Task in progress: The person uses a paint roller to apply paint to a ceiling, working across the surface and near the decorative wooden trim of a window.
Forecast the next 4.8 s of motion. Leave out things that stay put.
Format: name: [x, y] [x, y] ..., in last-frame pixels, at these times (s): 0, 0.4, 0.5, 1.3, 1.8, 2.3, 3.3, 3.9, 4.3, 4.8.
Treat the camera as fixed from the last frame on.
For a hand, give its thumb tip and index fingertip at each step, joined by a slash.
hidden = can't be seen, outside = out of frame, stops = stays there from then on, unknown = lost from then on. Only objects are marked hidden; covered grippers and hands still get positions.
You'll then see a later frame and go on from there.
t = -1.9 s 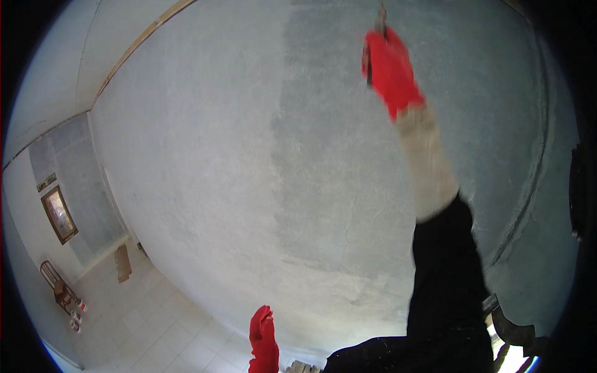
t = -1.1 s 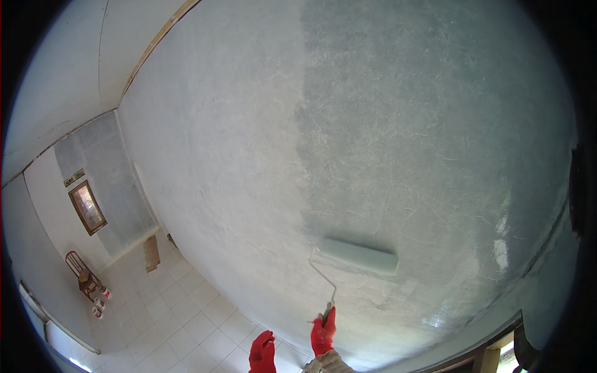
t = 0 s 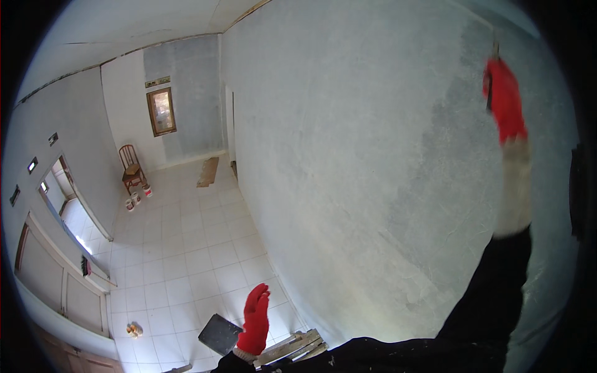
paint roller: [499, 17] [314, 240] [291, 270] [196, 342] [177, 361] [178, 370] hidden hidden hidden hidden
left hand: [266, 296]/[265, 285] [314, 314]/[315, 305] [305, 321]/[305, 313] [230, 352]/[244, 353] [215, 369]/[223, 365] [215, 371]/[218, 368] outside unknown
right hand: [488, 59]/[483, 68] [336, 316]/[332, 302] [322, 335]/[315, 323] outside/[269, 366] outside outside outside unknown

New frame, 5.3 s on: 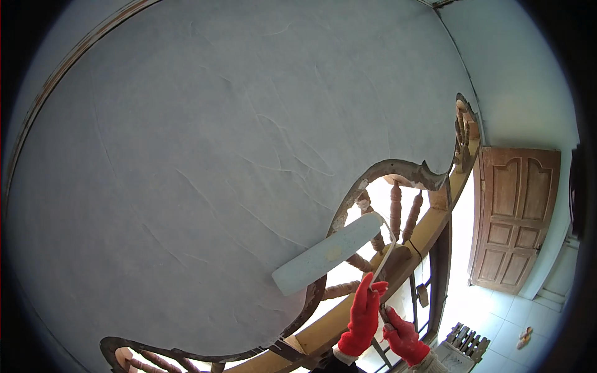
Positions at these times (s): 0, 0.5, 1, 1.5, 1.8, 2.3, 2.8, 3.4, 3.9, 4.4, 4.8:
paint roller: [328, 254] [320, 235] [347, 207] [308, 122] outside [310, 8] [322, 257] [265, 165] [178, 21] [216, 20] [319, 190]
left hand: [377, 291]/[372, 273] [369, 300]/[359, 277] [372, 314]/[370, 295] [360, 323]/[362, 303] [336, 327]/[339, 310] [314, 341]/[318, 326] [345, 346]/[348, 327] [349, 346]/[350, 326] [314, 343]/[312, 320] [299, 350]/[296, 331] [310, 361]/[312, 342]
right hand: [387, 328]/[388, 304] [385, 316]/[385, 291] [415, 282]/[413, 257] [404, 206]/[397, 179] [305, 18]/[302, 18] [332, 31]/[324, 30] [387, 331]/[389, 309] [362, 266]/[361, 234] [189, 29]/[207, 40] [228, 37]/[231, 33] [383, 301]/[388, 271]

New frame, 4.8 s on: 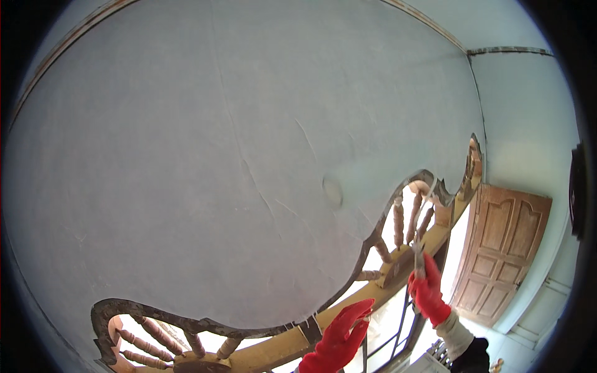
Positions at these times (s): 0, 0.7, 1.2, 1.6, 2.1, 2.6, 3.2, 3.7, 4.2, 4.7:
paint roller: [375, 177] [340, 272] [264, 31] [298, 2] [354, 233] [329, 307] [292, 154] [263, 11] [269, 150] [320, 329]
left hand: [365, 320]/[369, 301] [358, 340]/[366, 322] [343, 332]/[348, 313] [323, 329]/[327, 307] [344, 366]/[353, 348] [359, 370]/[366, 353] [342, 344]/[343, 322] [302, 331]/[297, 308] [249, 363]/[250, 346] outside/[259, 371]
right hand: [416, 273]/[419, 250] [381, 338]/[385, 320] [358, 112]/[354, 105] outside/[301, 11] [393, 321]/[399, 301] [367, 365]/[370, 350] [364, 268]/[366, 241] outside/[267, 10] [360, 268]/[365, 236] outside/[357, 369]

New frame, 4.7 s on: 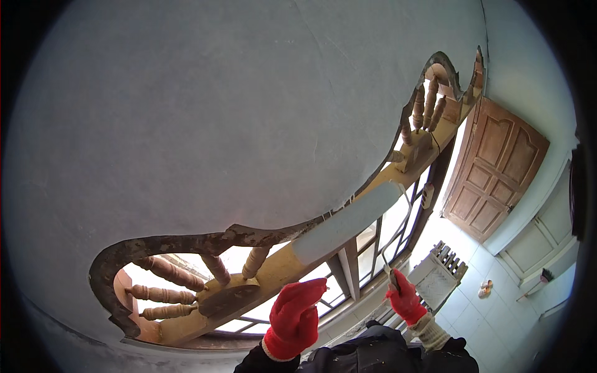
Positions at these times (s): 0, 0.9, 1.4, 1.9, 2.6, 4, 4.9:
paint roller: [347, 222] hidden hidden outside [337, 220] hidden [301, 205]
left hand: [305, 303]/[318, 287] [325, 272]/[333, 257] [271, 280]/[273, 264] [263, 298]/[262, 284] [275, 311]/[282, 301] [276, 287]/[277, 272] [304, 322]/[312, 309]
right hand: [389, 285]/[392, 267] outside unknown

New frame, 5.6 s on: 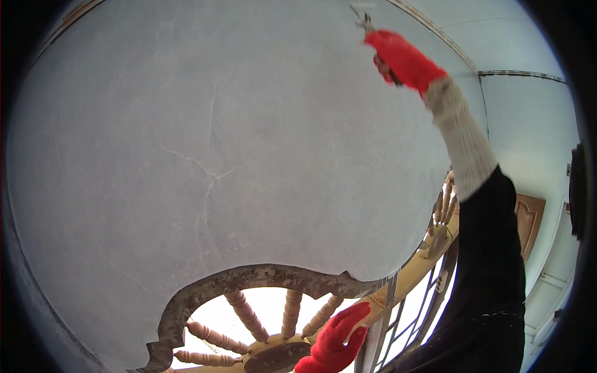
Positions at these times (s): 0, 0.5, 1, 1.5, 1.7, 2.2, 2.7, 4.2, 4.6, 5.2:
paint roller: [364, 19] [381, 35] [344, 286] [334, 234] [309, 120] outside [403, 162] [306, 252] [338, 236] [294, 199]
left hand: [360, 326]/[367, 308] [346, 335]/[351, 318] [333, 362]/[342, 346] [328, 365]/[338, 351] [332, 363]/[342, 350] [320, 355]/[323, 336] [367, 348]/[381, 328] [338, 329]/[335, 310] [346, 306]/[356, 302] [341, 331]/[328, 308]
right hand: [368, 36]/[368, 48] [382, 55]/[380, 70] [377, 354]/[379, 344] [376, 322]/[377, 311] [377, 235]/[376, 233] [292, 20]/[300, 21] [412, 229]/[408, 235] [334, 348]/[338, 325] [353, 350]/[361, 325] [362, 320]/[370, 291]

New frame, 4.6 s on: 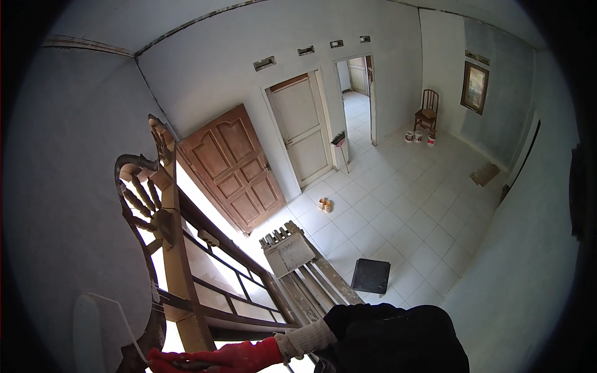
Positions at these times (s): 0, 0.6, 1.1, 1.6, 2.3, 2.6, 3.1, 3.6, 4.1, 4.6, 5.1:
paint roller: [88, 331] hidden hidden hidden outside hidden hidden hidden hidden hidden hidden
left hand: [157, 363]/[160, 348] outside outside outside outside outside unknown
right hand: [215, 370]/[187, 354] [178, 354]/[149, 333] unknown

